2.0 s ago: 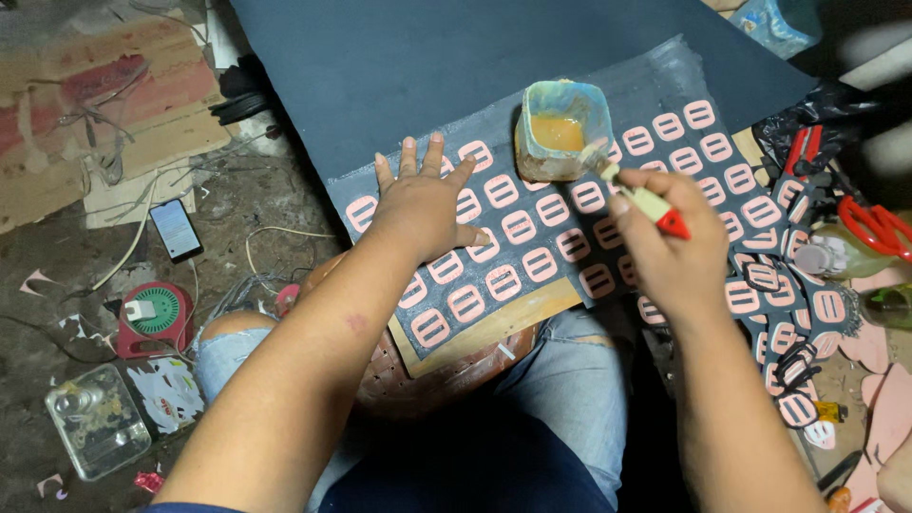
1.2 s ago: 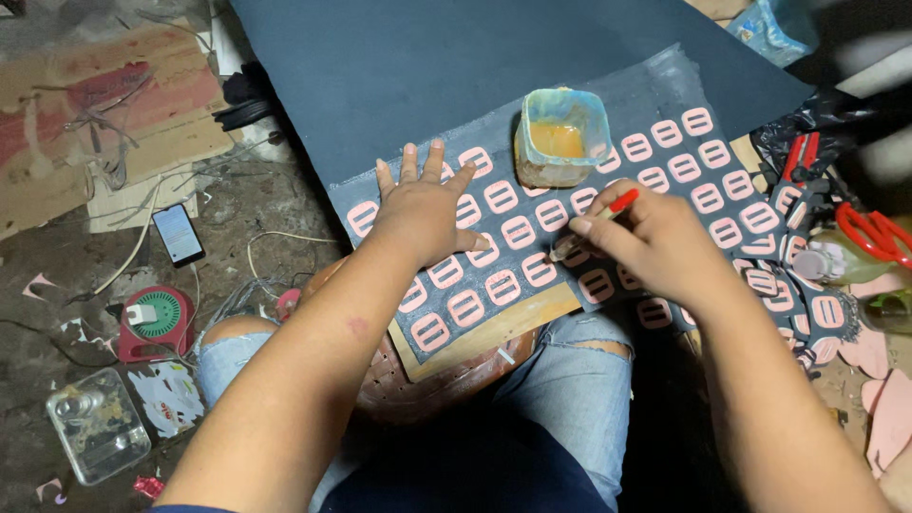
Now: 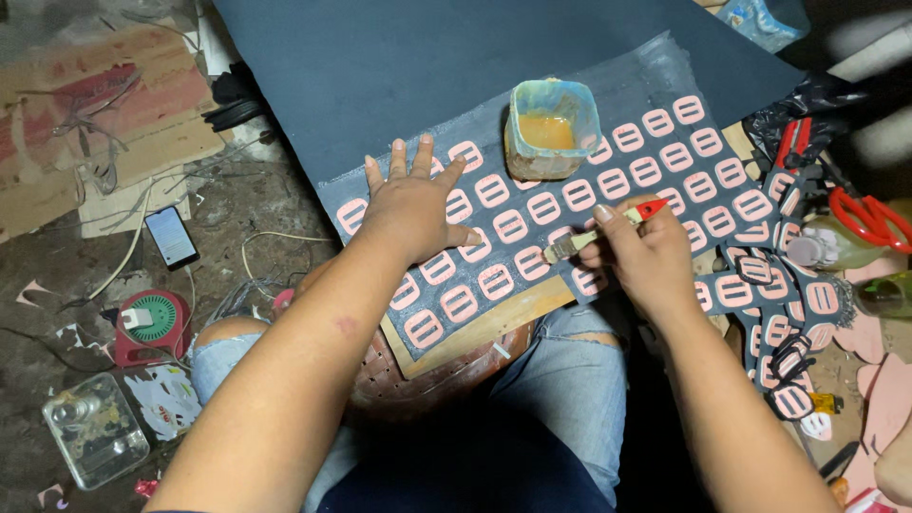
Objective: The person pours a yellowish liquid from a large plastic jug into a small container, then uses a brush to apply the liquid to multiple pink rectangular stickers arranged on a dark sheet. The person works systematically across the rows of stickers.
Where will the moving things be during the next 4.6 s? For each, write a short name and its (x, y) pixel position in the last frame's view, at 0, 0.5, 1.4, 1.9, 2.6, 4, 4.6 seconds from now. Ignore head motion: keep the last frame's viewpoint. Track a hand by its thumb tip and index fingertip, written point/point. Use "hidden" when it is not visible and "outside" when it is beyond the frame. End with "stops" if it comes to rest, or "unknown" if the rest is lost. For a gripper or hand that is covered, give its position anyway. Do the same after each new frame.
small brush with red-tipped handle: (606, 229) (546, 206) (562, 222) (603, 244) (574, 259) (559, 263) (628, 235)
right hand: (604, 211)/(607, 224) (526, 212)/(550, 201) (540, 217)/(565, 219) (606, 230)/(610, 232) (572, 254)/(576, 255) (552, 253)/(561, 255) (622, 237)/(628, 228)

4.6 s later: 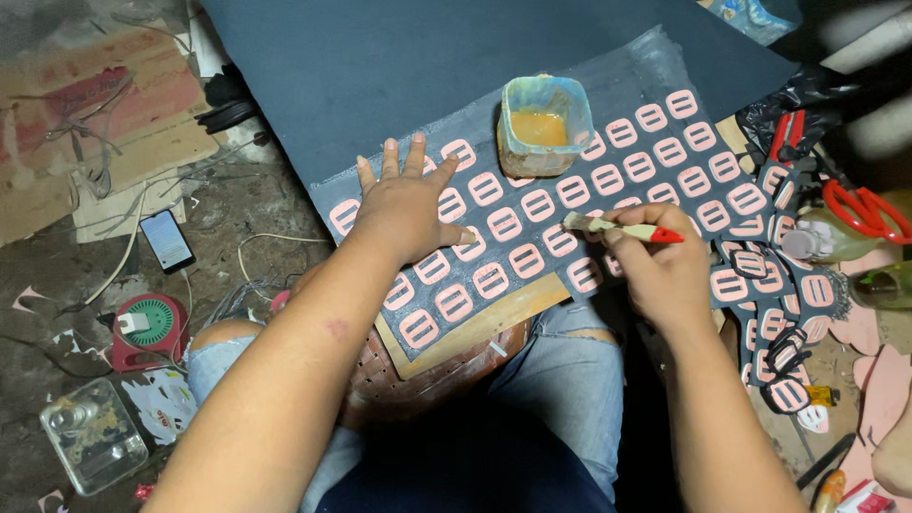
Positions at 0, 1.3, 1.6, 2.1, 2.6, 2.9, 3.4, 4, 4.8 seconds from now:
small brush with red-tipped handle: (623, 229) (663, 157) (560, 103) (649, 228) (631, 250) (625, 224) (598, 234) (611, 221) (604, 209)
right hand: (616, 232)/(622, 223) (657, 157)/(659, 154) (541, 108)/(558, 95) (645, 207)/(647, 230) (621, 234)/(627, 248) (617, 216)/(623, 221) (591, 229)/(602, 230) (595, 223)/(609, 222) (591, 209)/(592, 210)

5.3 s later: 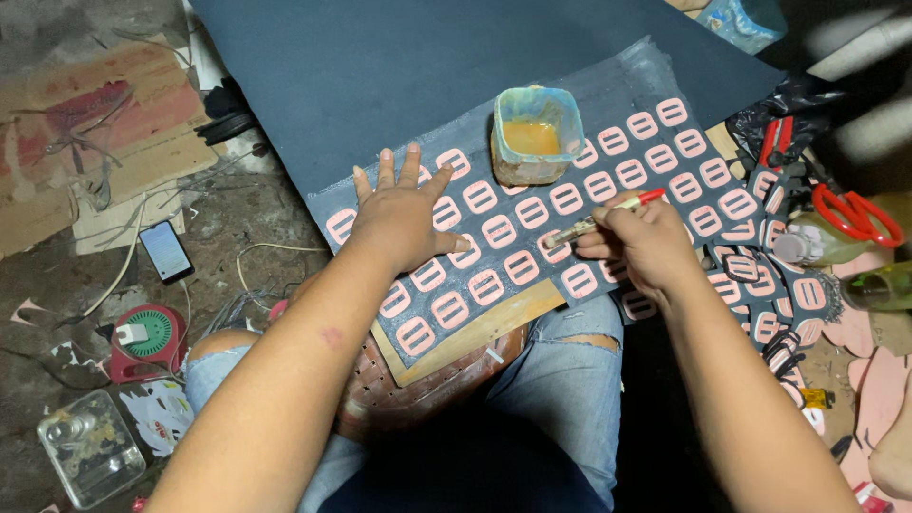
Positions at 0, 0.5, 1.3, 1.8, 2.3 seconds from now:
small brush with red-tipped handle: (603, 218) (600, 219) (614, 235) (607, 238) (600, 233)
right hand: (597, 211)/(595, 215) (587, 225)/(594, 221) (608, 245)/(608, 238) (608, 246)/(603, 243) (594, 242)/(595, 236)

